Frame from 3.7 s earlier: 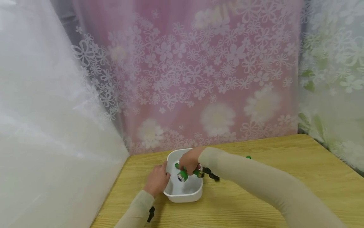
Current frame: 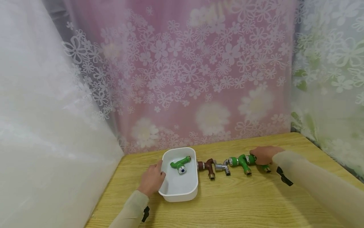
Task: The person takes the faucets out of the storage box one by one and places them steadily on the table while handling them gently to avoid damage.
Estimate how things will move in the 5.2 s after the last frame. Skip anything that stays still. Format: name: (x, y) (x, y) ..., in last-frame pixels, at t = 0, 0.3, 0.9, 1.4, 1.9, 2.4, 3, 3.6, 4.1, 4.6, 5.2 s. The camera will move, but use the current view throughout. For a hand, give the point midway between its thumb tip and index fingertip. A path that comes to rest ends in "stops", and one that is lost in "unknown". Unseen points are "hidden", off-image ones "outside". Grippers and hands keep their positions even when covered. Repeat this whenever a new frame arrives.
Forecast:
right hand: (256, 159) (256, 158) (256, 158) (249, 155) (228, 154) (207, 153) (190, 158) (181, 163) (182, 168) (183, 170) (184, 171)

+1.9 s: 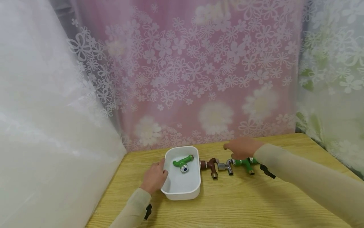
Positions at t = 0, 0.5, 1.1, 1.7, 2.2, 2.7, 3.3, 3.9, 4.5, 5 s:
green faucet: (183, 163) (183, 163) (183, 163) (183, 163) (182, 165) (182, 168) (184, 169) (188, 161) (214, 159) (239, 157)
right hand: (231, 154) (210, 153) (193, 157) (184, 161) (185, 167) (186, 169) (186, 170) (190, 163) (216, 160) (239, 156)

